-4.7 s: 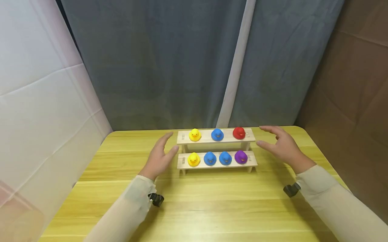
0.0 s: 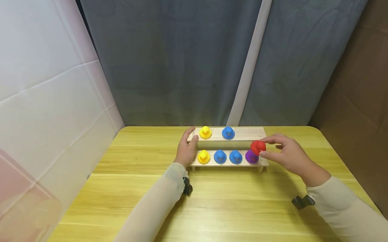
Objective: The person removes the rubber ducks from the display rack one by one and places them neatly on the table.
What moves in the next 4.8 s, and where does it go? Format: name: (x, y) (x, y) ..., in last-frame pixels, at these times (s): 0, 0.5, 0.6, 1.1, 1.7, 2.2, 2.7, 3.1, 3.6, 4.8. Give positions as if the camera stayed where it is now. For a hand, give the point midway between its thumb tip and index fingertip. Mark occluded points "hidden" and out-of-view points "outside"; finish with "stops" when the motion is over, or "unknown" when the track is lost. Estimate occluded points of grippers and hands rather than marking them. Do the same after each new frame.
red rubber duck: (258, 147) (257, 157) (256, 158) (257, 164) (257, 171) (256, 175) (254, 180) stops
right hand: (250, 148) (248, 157) (248, 158) (249, 164) (248, 170) (246, 175) (244, 178) (243, 178) (245, 181) (244, 141)

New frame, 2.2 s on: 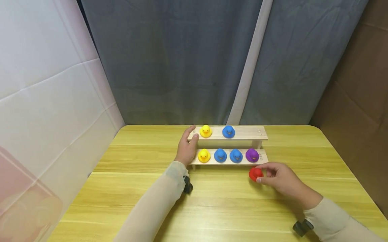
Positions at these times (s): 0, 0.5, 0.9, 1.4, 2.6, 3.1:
right hand: (247, 174) (244, 177) (243, 177) (245, 180) (245, 140) (231, 130)

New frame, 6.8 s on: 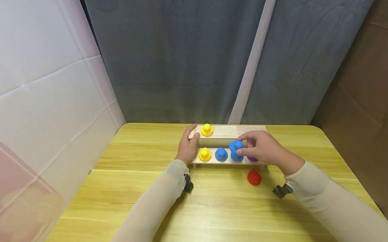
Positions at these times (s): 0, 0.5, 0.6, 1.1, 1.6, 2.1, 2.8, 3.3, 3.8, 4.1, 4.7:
blue rubber duck: (236, 147) (239, 156) (240, 159) (240, 166) (241, 172) (241, 174) (239, 176) stops
right hand: (228, 148) (230, 157) (231, 159) (232, 166) (231, 171) (230, 174) (229, 176) (227, 176) (227, 176) (228, 177) (235, 150)

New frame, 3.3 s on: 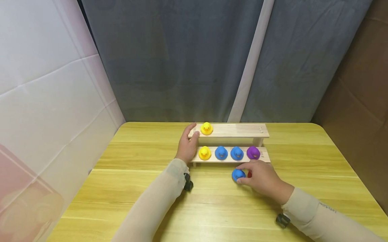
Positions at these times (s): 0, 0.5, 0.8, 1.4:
right hand: (227, 175) (227, 175) (228, 176) (235, 149)

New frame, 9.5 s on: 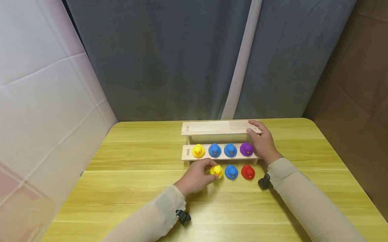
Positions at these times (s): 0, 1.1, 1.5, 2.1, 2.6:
left hand: (210, 172) (209, 173) (209, 173) (209, 171) (205, 153)

